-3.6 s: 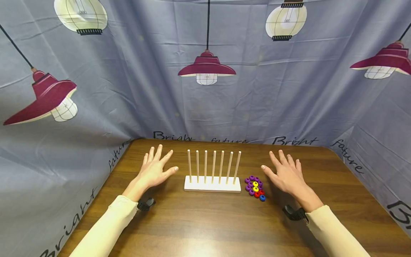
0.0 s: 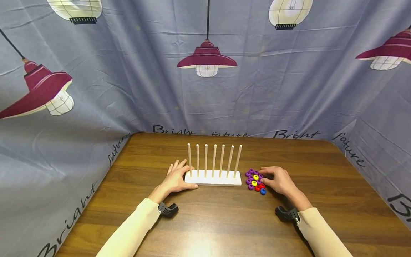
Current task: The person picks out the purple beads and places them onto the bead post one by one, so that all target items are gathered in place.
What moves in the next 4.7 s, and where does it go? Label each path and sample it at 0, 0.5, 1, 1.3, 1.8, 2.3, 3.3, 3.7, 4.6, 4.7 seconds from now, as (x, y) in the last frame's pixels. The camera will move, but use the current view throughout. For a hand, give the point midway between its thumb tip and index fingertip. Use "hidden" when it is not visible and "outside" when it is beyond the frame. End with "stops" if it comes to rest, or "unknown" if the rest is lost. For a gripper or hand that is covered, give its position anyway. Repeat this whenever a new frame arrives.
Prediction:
purple bead: (261, 176) (261, 176) (261, 175) (261, 175) (261, 175) (260, 170) (254, 145) (251, 142) (242, 143) (242, 143)
right hand: (264, 177) (265, 177) (265, 176) (265, 176) (265, 176) (264, 171) (257, 147) (253, 144) (245, 144) (245, 144)

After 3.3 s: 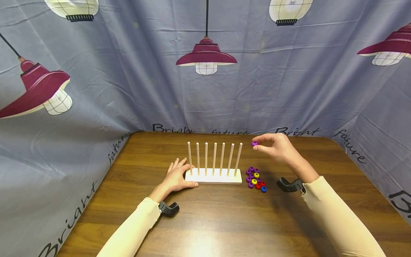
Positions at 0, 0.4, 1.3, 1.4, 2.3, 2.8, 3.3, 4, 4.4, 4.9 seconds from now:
purple bead: (255, 143) (251, 141) (243, 141) (243, 141) (242, 144) (235, 174) stops
right hand: (258, 145) (253, 142) (245, 143) (245, 143) (245, 146) (247, 145) (251, 146) (265, 149) (268, 154) (265, 157)

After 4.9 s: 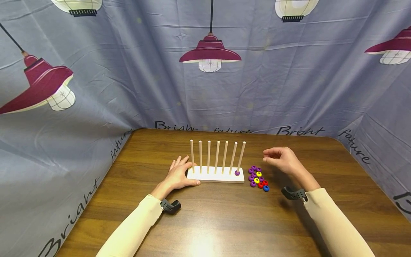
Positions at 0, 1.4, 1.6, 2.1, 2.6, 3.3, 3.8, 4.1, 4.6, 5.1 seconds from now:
purple bead: (259, 169) (259, 169) (259, 169) (258, 168) (259, 169) (261, 159) (261, 150) (260, 147) (257, 142) (252, 139)
right hand: (268, 157) (263, 168) (262, 169) (263, 169) (263, 169) (265, 159) (265, 150) (263, 146) (260, 142) (255, 139)

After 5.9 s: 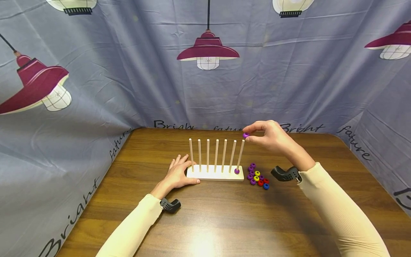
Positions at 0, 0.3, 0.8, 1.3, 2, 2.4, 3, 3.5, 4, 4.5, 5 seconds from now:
purple bead: (246, 136) (245, 136) (245, 139) (242, 150) (238, 168) stops
right hand: (249, 136) (248, 137) (249, 139) (248, 139) (249, 139) (251, 140) (257, 143) (259, 147) (258, 152) (258, 157) (257, 162)

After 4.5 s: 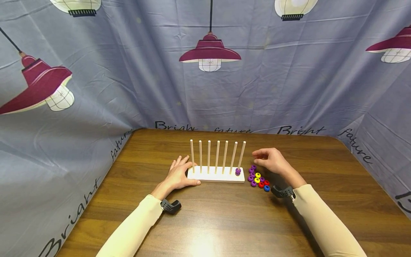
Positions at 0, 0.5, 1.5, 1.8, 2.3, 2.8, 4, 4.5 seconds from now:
purple bead: (254, 167) (254, 167) (254, 167) (253, 166) (253, 166) (254, 166) (257, 157) (258, 150)
right hand: (258, 158) (258, 163) (257, 166) (257, 166) (257, 166) (257, 167) (261, 158) (261, 151)

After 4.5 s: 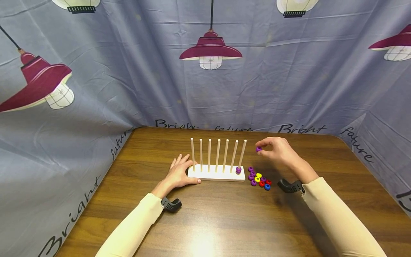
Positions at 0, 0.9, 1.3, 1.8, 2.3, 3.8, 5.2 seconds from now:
purple bead: (259, 149) (253, 135) (246, 137) (245, 140) (245, 141) (239, 166) (239, 166)
right hand: (262, 149) (255, 136) (249, 138) (248, 141) (248, 142) (263, 150) (260, 168)

